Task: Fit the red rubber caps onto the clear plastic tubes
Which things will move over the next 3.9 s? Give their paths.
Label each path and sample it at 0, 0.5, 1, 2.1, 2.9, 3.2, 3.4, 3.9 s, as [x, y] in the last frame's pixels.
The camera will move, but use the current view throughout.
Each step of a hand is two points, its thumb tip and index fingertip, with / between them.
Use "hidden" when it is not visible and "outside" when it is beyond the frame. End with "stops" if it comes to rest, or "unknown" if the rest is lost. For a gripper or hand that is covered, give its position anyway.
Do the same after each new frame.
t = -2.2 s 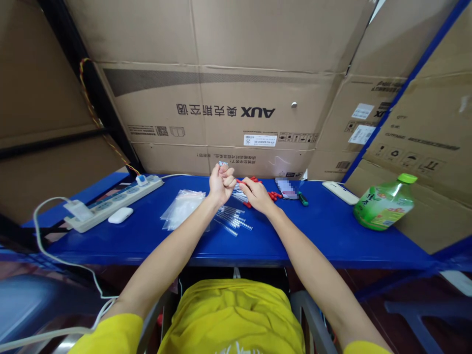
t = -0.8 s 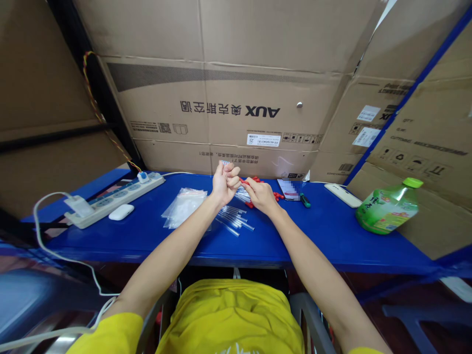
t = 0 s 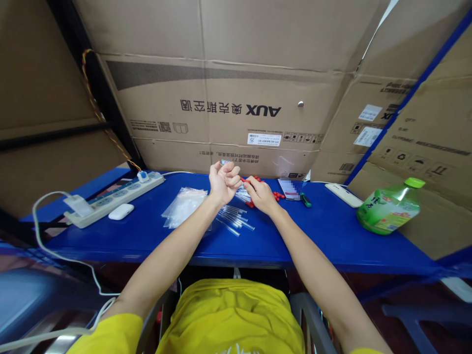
red rubber cap: hidden hidden hidden [278, 186] [262, 194] [256, 184] [251, 181] [245, 178]
clear plastic tube: hidden hidden hidden hidden [249, 192] [243, 181] [239, 173] [236, 174]
left hand: [221, 160]/[224, 173] [222, 159]/[224, 172] [222, 160]/[224, 173] [249, 190]/[247, 195] [241, 194]/[246, 195] unknown
right hand: [244, 184]/[245, 189] [245, 183]/[245, 189] [245, 183]/[247, 192] [276, 189]/[276, 188] [260, 197]/[261, 197] [258, 186]/[260, 186] [253, 182]/[255, 182] [244, 181]/[245, 186]

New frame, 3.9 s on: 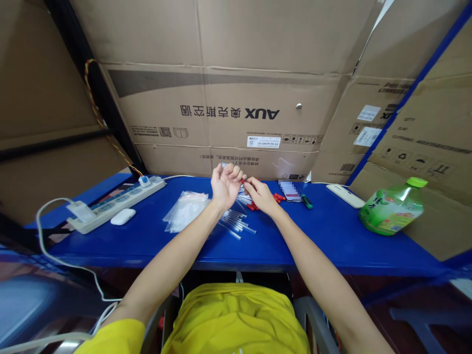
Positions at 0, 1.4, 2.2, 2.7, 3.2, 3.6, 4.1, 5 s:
left hand: [220, 161]/[226, 177] [227, 159]/[236, 175] [221, 161]/[225, 176] stops

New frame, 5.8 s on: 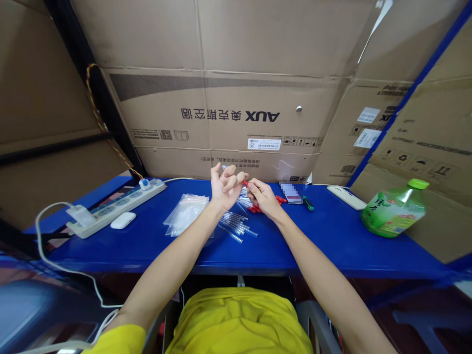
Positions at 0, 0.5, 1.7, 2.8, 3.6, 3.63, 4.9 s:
left hand: [219, 162]/[223, 179] [219, 161]/[223, 178] [223, 160]/[235, 177] [217, 160]/[226, 181] [216, 159]/[225, 181] [216, 159]/[225, 180] [254, 187]/[252, 193]
right hand: [248, 184]/[250, 192] [248, 184]/[250, 192] [251, 183]/[245, 182] [250, 182]/[249, 192] [250, 182]/[250, 193] [250, 182]/[251, 193] [258, 181]/[260, 189]

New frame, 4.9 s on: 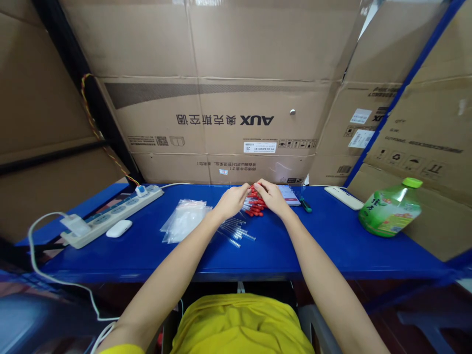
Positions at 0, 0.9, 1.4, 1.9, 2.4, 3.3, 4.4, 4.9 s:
left hand: [250, 191]/[249, 196] [255, 188]/[251, 197] [241, 181]/[240, 190] [252, 191]/[251, 192] [249, 192]/[247, 196] [251, 192]/[248, 200] [250, 195]/[250, 195] [251, 196]/[250, 199]
right hand: [254, 184]/[256, 193] [261, 176]/[265, 189] unknown

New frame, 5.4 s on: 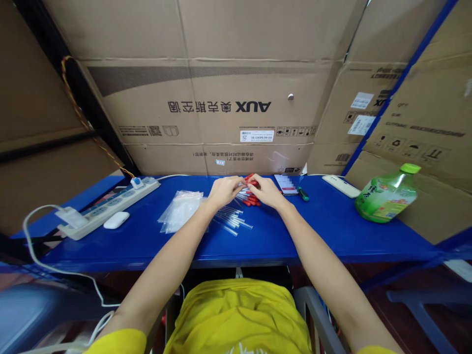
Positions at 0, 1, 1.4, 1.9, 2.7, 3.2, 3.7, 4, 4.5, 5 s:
left hand: [246, 187]/[246, 186] [248, 182]/[248, 186] [247, 183]/[237, 193] [251, 174]/[254, 190] [245, 181]/[244, 185] [248, 187]/[248, 187] stops
right hand: [250, 186]/[249, 186] [252, 182]/[248, 184] [247, 183]/[252, 192] [257, 173]/[260, 185] [252, 178]/[251, 185] [250, 188]/[249, 188] stops

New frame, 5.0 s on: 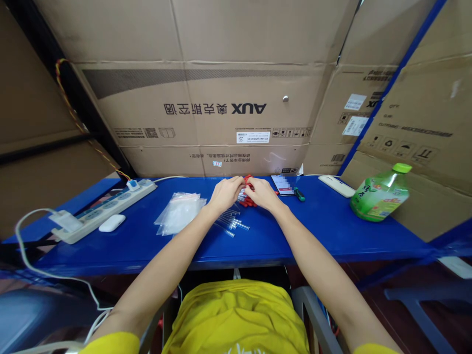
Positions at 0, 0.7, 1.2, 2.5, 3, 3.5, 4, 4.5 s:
left hand: [244, 185]/[245, 187] [243, 189]/[245, 185] [242, 184]/[242, 188] [246, 187]/[247, 190] [246, 183]/[244, 190] [247, 175]/[249, 183] [246, 177]/[247, 185] [239, 179]/[239, 187]
right hand: [247, 186]/[247, 190] [248, 187]/[245, 188] [245, 187]/[246, 188] [246, 182]/[252, 192] [248, 179]/[253, 189] [251, 164]/[254, 179] [250, 165]/[255, 180] [263, 162]/[267, 174]

